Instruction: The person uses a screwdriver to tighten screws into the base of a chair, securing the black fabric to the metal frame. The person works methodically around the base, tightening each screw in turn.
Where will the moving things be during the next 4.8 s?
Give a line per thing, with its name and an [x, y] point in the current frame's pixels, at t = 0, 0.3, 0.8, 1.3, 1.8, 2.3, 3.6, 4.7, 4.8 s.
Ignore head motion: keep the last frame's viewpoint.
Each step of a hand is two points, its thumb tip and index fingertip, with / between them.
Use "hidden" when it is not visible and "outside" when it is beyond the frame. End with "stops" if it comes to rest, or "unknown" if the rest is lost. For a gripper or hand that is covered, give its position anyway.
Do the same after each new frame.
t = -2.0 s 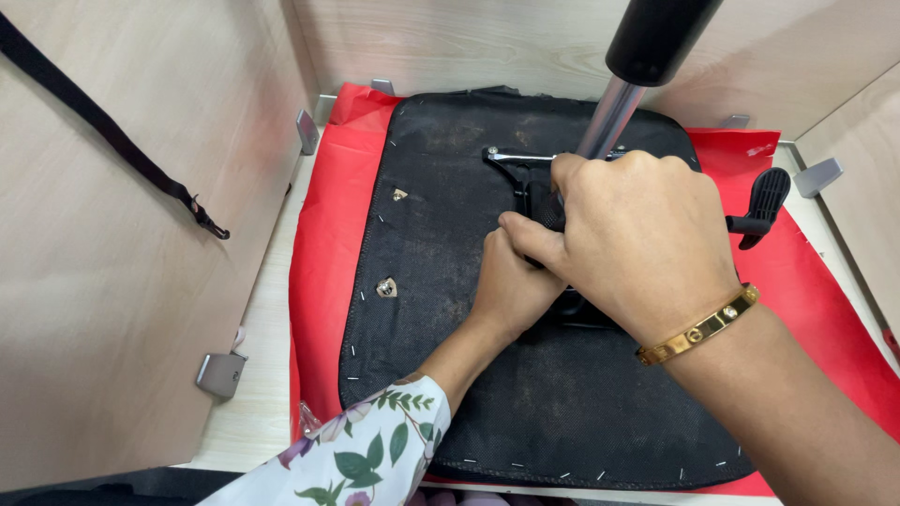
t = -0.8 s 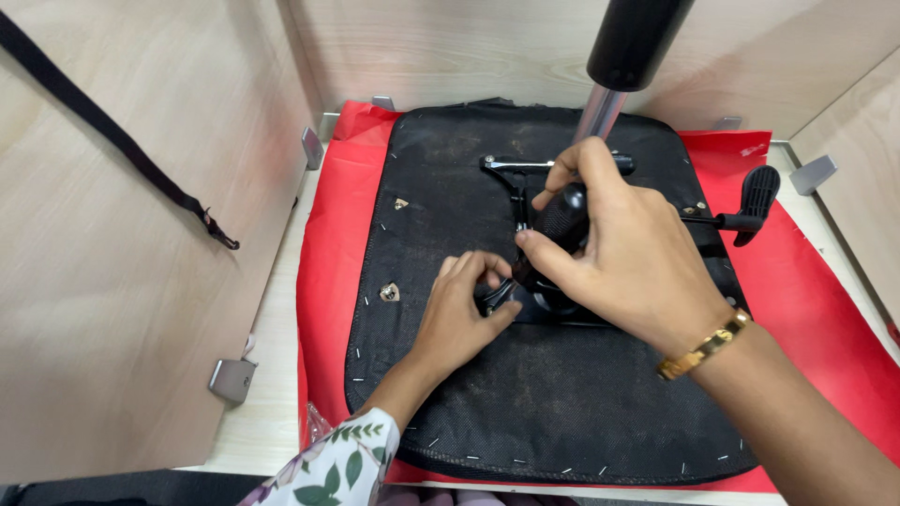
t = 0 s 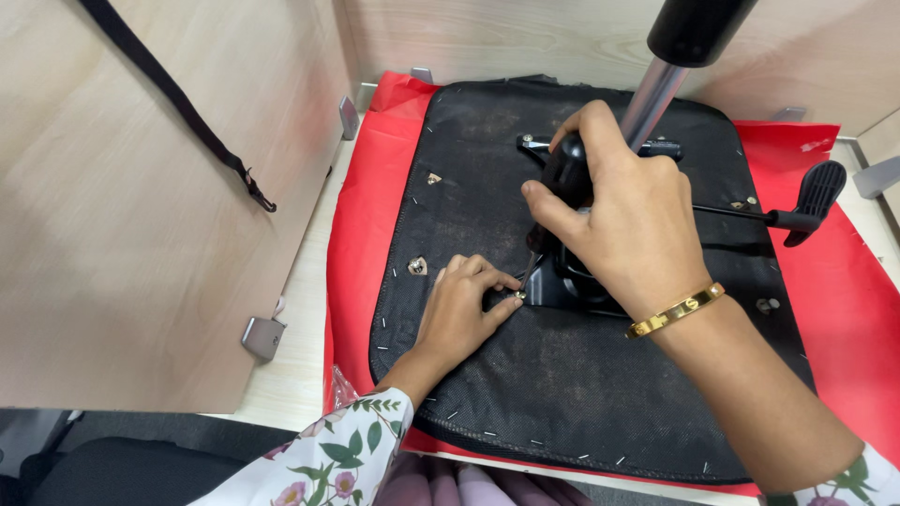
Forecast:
black and red screwdriver: [561, 186] [589, 192] [591, 200] [584, 189] [445, 184] [419, 194] [386, 181] [383, 169] [395, 165]
left hand: [517, 303]/[514, 287] [515, 302]/[513, 286] [515, 303]/[515, 285] [493, 282]/[487, 266] [418, 268]/[407, 259] [418, 270]/[408, 259] [425, 264]/[413, 259] [419, 256]/[415, 251] [423, 257]/[415, 251]
right hand: [526, 185]/[571, 140] [558, 176]/[618, 147] [574, 221]/[599, 161] [556, 195]/[595, 150] [424, 179]/[461, 133] [403, 201]/[428, 146] [375, 194]/[368, 133] [365, 159]/[380, 109] [364, 156]/[395, 97]

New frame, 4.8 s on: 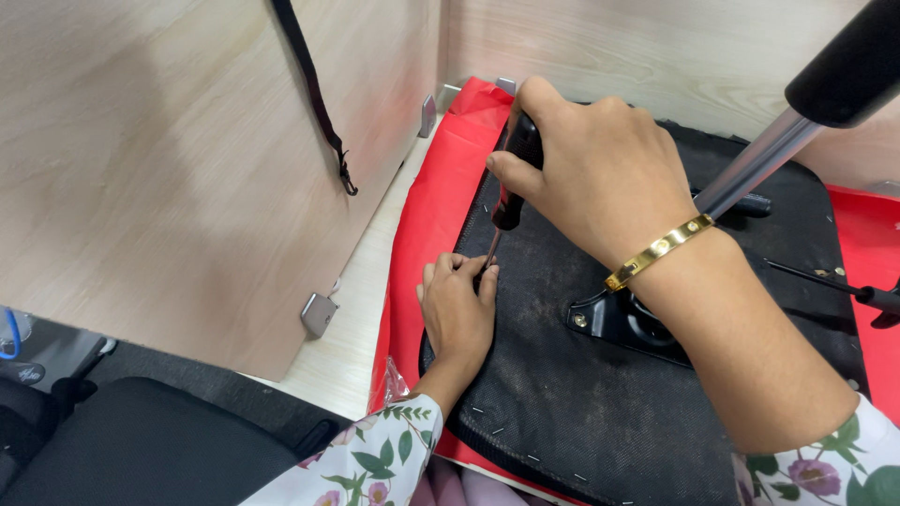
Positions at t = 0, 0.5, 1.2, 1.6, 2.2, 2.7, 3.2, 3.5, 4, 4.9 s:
black and red screwdriver: [516, 176] [525, 177] [517, 180] [513, 176] [508, 174] [503, 175] [523, 176] [518, 179] [521, 180] [499, 184]
right hand: [491, 162]/[531, 112] [513, 193]/[506, 118] [514, 166]/[521, 115] [489, 154]/[520, 117] [484, 156]/[507, 86] [516, 150]/[510, 91] [510, 149]/[527, 110] [538, 148]/[526, 93] [490, 153]/[516, 120] [518, 179]/[489, 104]

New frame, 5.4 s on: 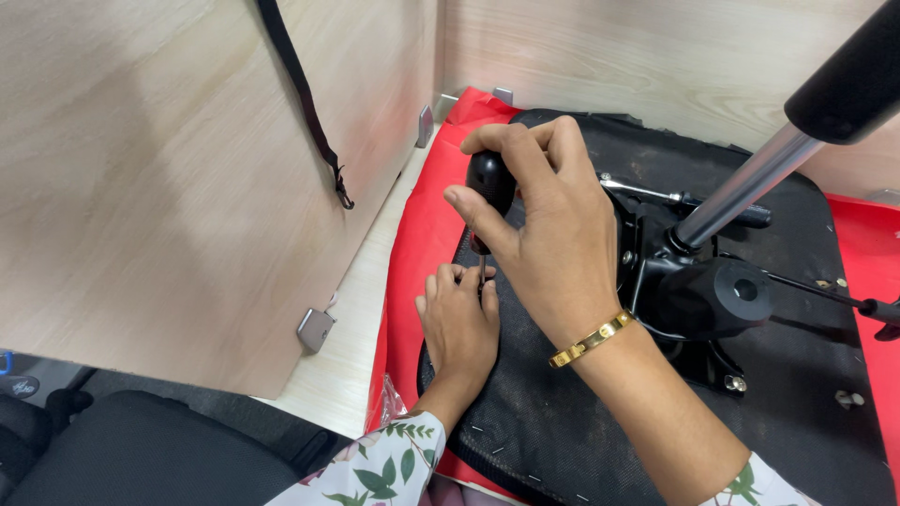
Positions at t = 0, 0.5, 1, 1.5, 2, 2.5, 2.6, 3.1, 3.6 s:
black and red screwdriver: [488, 198] [505, 195] [509, 188] [518, 189] [507, 189] [502, 193] [512, 196] [516, 200] [504, 199]
left hand: [491, 286]/[486, 275] [515, 256]/[480, 218] [517, 236]/[496, 204] [517, 236]/[498, 205] [509, 241]/[492, 199] [505, 240]/[494, 205] [511, 241]/[502, 198] [516, 238]/[500, 203] [519, 240]/[492, 189]
right hand: [448, 195]/[475, 148] [515, 174]/[506, 123] [515, 187]/[511, 122] [499, 186]/[516, 130] [508, 192]/[509, 121] [507, 192]/[516, 127] [512, 199]/[505, 123] [494, 196]/[506, 143] [488, 195]/[504, 137]

